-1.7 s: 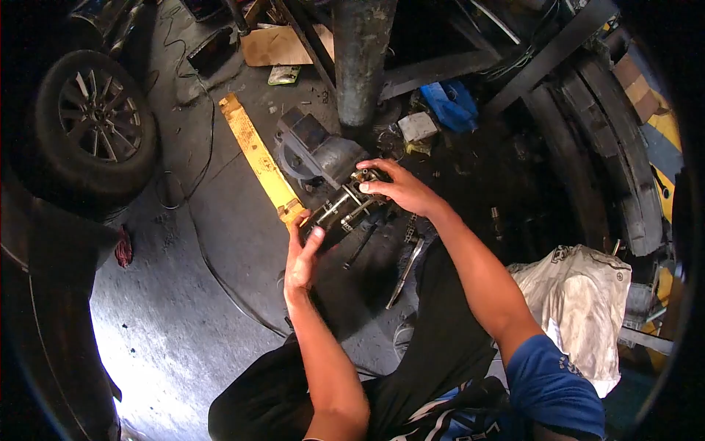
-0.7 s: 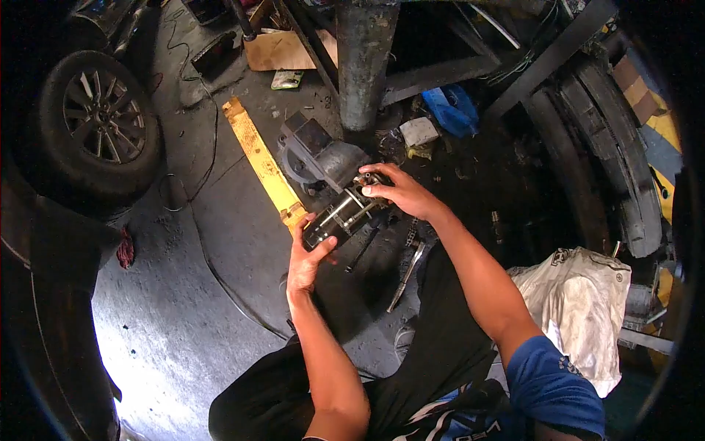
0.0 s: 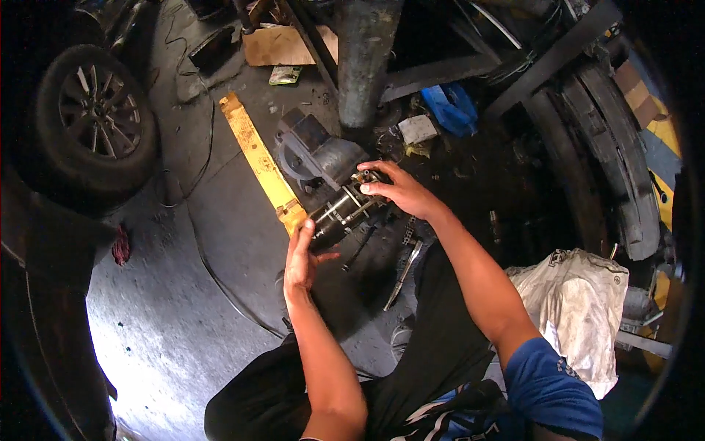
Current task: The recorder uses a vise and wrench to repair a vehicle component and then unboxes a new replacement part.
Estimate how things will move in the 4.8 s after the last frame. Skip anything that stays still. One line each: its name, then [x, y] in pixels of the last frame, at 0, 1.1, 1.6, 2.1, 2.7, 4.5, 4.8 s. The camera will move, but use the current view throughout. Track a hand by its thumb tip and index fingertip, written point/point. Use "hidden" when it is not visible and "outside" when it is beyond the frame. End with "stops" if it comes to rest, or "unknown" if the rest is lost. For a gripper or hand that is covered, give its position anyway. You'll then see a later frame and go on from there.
used black fuel filter canister: [332, 220] [324, 236] [294, 234] [284, 239] [254, 215] hidden hidden
left hand: [308, 220]/[322, 219] [302, 230]/[311, 230] [265, 246]/[288, 240] [250, 258]/[273, 239] [239, 219]/[246, 221] [283, 185]/[290, 189] [272, 155]/[274, 160]
right hand: [365, 189]/[361, 171] [368, 186]/[363, 171] [373, 183]/[367, 167] [377, 175]/[368, 166] [370, 180]/[366, 167] [400, 212]/[406, 173] [379, 212]/[387, 166]

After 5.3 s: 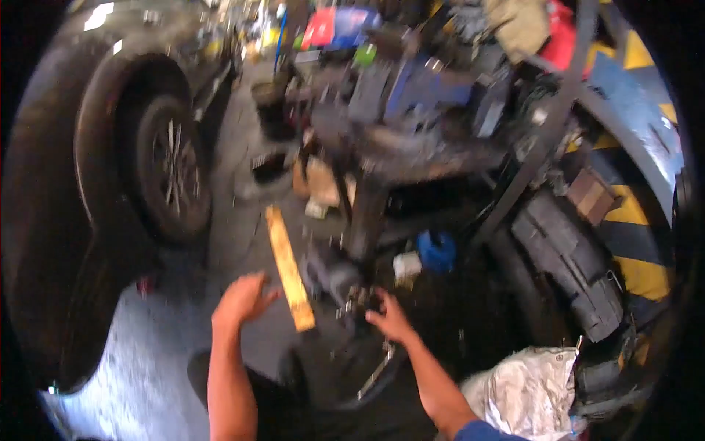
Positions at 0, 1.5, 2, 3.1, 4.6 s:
left hand: [279, 294]/[265, 284] [281, 309]/[265, 292] [271, 312]/[253, 294] [279, 339]/[270, 333] unknown
right hand: [368, 317]/[379, 290] [367, 320]/[380, 293] [365, 320]/[380, 291] [360, 386]/[367, 384] unknown

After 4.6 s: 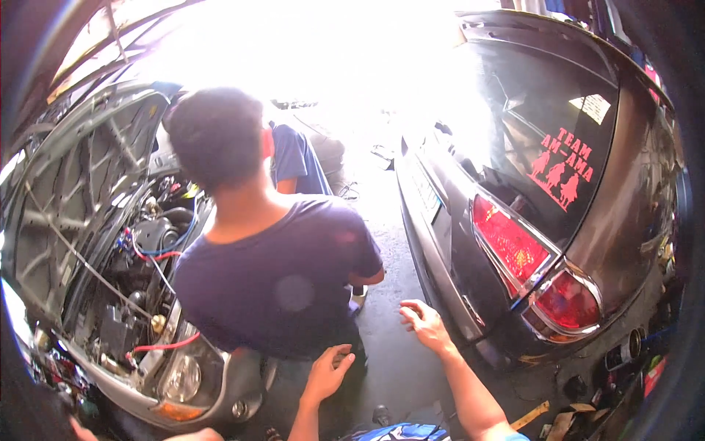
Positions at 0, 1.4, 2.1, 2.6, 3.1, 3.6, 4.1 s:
left hand: [351, 355]/[348, 346] [345, 242]/[336, 239] [325, 217]/[326, 221] [301, 199]/[298, 202] [330, 181]/[328, 187] [341, 139]/[339, 144] [356, 132]/[355, 137]
right hand: [405, 309]/[402, 305] [371, 243]/[373, 248] [355, 216]/[358, 219] [361, 179]/[364, 184] [381, 137]/[381, 142] [407, 152]/[407, 152] [402, 115]/[402, 117]

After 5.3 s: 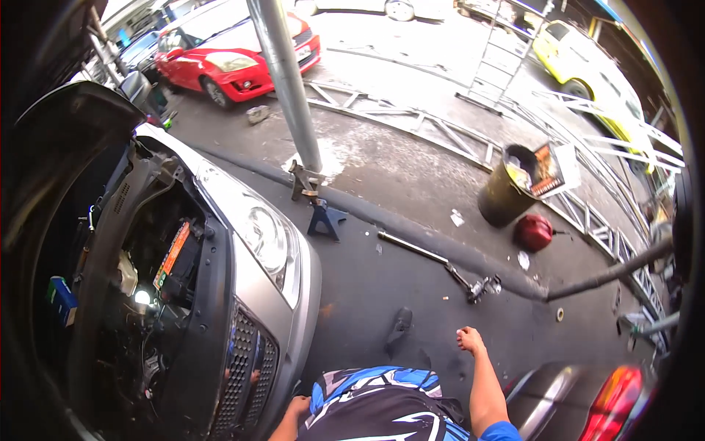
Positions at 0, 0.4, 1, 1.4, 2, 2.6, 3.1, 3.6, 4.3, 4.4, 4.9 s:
left hand: [316, 394]/[312, 398] [350, 297]/[351, 305] [323, 128]/[324, 136] [330, 122]/[334, 127] [316, 93]/[320, 98] [217, 102]/[221, 107] [225, 104]/[229, 107] [294, 70]/[293, 72] [361, 71]/[359, 75] [378, 77]/[378, 81] [432, 143]/[433, 149]
right hand: [458, 330]/[458, 332] [439, 193]/[436, 198] [429, 128]/[429, 134] [387, 88]/[390, 91] [295, 73]/[297, 76] [215, 82]/[218, 86] [194, 102]/[196, 103] [243, 96]/[244, 99] [338, 124]/[339, 129] [333, 137]/[332, 139] [314, 172]/[316, 178]

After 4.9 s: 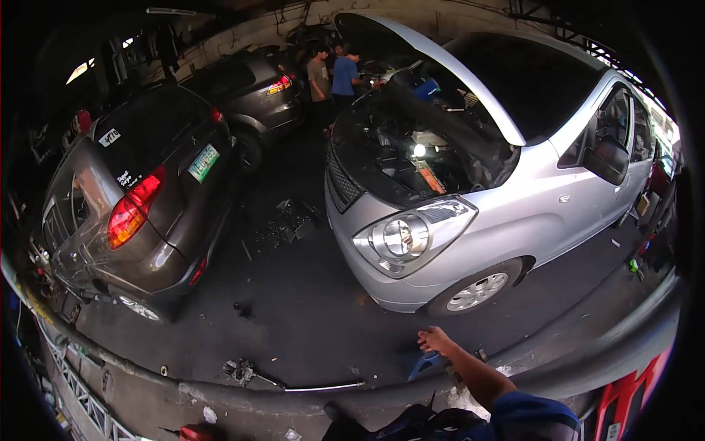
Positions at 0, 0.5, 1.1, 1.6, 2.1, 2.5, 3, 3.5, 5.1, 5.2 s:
blue and green fuel filter box: [424, 89] [424, 89] [426, 89] [439, 88] [394, 85] [311, 110] [297, 120] [292, 104] [313, 84] [312, 84]
left hand: outside [259, 333]/[258, 335] [247, 270]/[244, 274] [235, 262]/[236, 269] [252, 194]/[253, 197] [289, 119]/[303, 125] [284, 117]/[295, 121] [285, 107]/[293, 112] [304, 88]/[308, 92] [304, 88]/[308, 92]
right hand: [417, 329]/[415, 331] [397, 116]/[398, 118] [423, 83]/[446, 91] [435, 86]/[446, 93] [388, 85]/[400, 87] [309, 109]/[320, 107] [301, 103]/[309, 100] [294, 96]/[297, 95] [314, 75]/[313, 74] [315, 75]/[314, 73]

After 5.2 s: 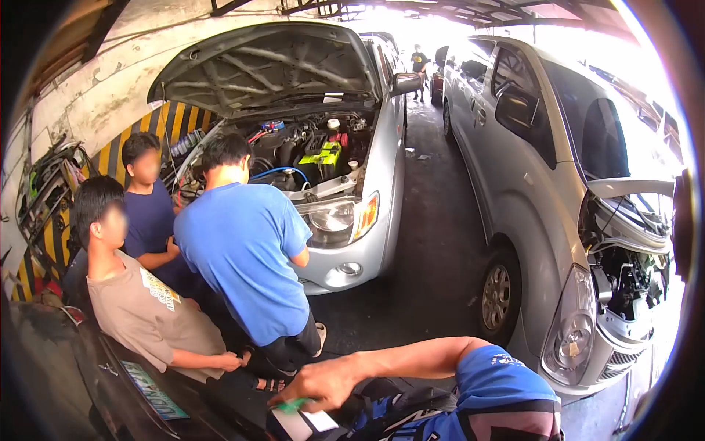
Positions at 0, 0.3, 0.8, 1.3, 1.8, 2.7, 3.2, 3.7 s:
blue and green fuel filter box: [300, 421] [282, 392] [255, 368] [254, 381] [250, 395] [193, 371] [179, 367] [151, 337]
new black fuel filter with silver end: hidden hidden hidden hidden [265, 408] [189, 357] [158, 328] [144, 281]
left hand: [259, 440]/[269, 426] [251, 417]/[264, 405] [238, 396]/[249, 392] [239, 411]/[248, 387] [245, 406]/[247, 386] [179, 389]/[189, 378] [167, 385]/[179, 373] [143, 339]/[148, 332]
right hand: [310, 411]/[274, 403] [258, 350]/[240, 325] [271, 367]/[248, 345] [265, 382]/[229, 357] [263, 358]/[238, 349] [203, 357]/[181, 340] [160, 334]/[153, 324] [141, 264]/[138, 273]

